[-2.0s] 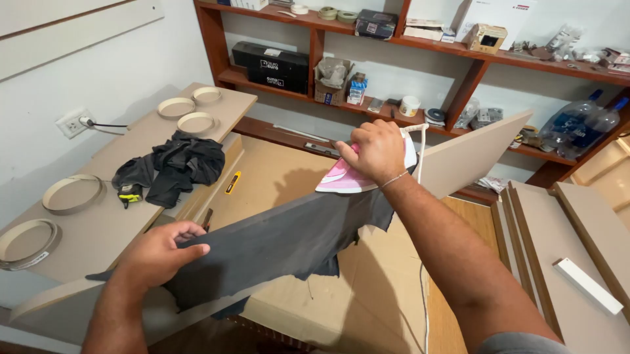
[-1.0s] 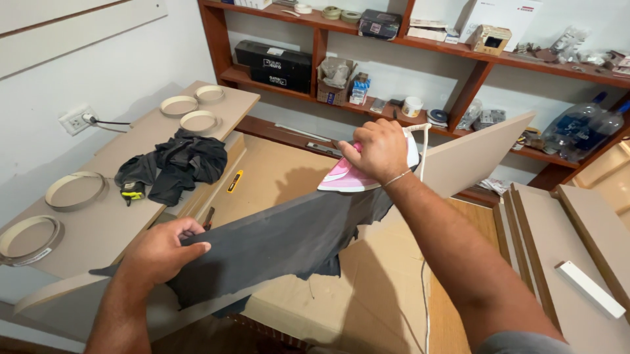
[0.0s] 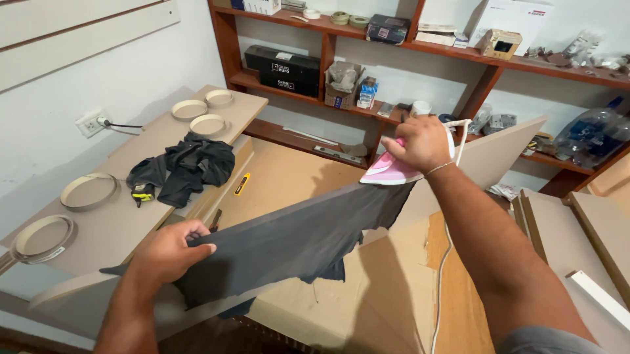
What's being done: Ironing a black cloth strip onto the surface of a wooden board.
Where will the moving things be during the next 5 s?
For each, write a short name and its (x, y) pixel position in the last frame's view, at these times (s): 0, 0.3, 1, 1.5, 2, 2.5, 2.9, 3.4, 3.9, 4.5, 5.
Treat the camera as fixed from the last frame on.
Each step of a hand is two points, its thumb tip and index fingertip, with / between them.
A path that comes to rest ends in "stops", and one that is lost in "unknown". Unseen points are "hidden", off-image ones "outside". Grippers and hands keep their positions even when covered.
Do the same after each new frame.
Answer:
pink and white clothes iron: (408, 162) (415, 161) (383, 171) (333, 189) (314, 196) stops
right hand: (383, 140)/(401, 141) (390, 138)/(408, 141) (357, 149)/(375, 150) (306, 165)/(328, 165) (282, 169)/(307, 172) stops

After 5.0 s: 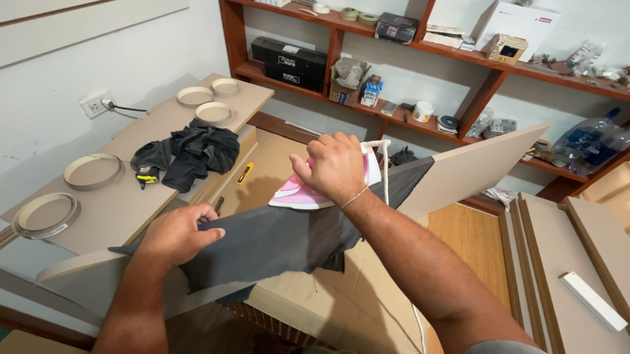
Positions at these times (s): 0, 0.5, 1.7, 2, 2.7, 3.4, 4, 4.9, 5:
pink and white clothes iron: (322, 186) (323, 186) (322, 187) (322, 187) (322, 187) (323, 187) (326, 186) (398, 162) (401, 161)
right hand: (293, 158)/(315, 161) (293, 158)/(316, 162) (293, 158)/(316, 163) (294, 158)/(316, 162) (293, 158)/(316, 163) (293, 157)/(316, 162) (296, 159)/(320, 160) (375, 139)/(392, 140) (379, 138)/(396, 139)

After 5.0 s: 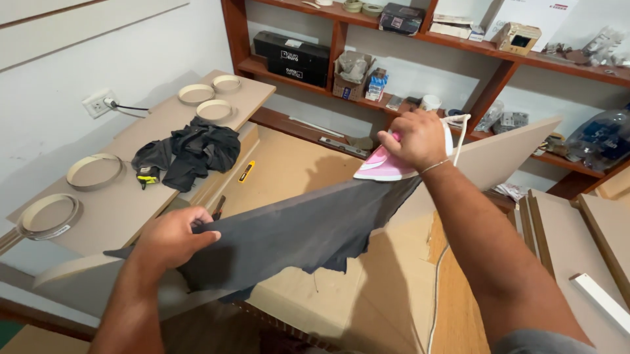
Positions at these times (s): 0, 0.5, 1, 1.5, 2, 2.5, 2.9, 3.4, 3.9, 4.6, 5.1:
pink and white clothes iron: (403, 158) (411, 155) (412, 155) stops
right hand: (379, 134)/(397, 136) (388, 130)/(405, 133) (391, 129)/(408, 134) stops

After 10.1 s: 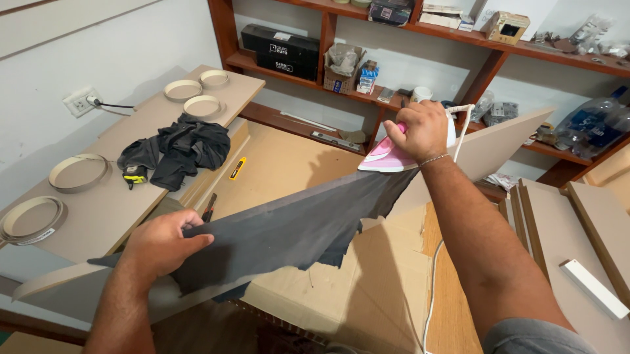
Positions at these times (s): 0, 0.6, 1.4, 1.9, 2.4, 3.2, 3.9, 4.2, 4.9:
pink and white clothes iron: (407, 149) (406, 150) (405, 149) (405, 148) (382, 156) (364, 162) stops
right hand: (384, 123)/(402, 129) (384, 122)/(403, 128) (384, 122)/(402, 128) (383, 123)/(402, 126) (359, 129)/(378, 134) (337, 134)/(359, 139) stops

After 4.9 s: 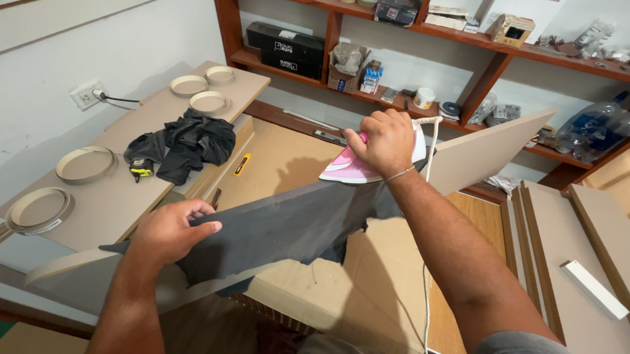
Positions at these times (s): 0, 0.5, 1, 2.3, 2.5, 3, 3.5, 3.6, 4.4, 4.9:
pink and white clothes iron: (371, 160) (371, 160) (371, 161) (336, 173) (321, 176) stops
right hand: (346, 131)/(367, 138) (347, 130)/(368, 137) (346, 130)/(368, 138) (308, 145)/(328, 147) (289, 148)/(312, 151) stops

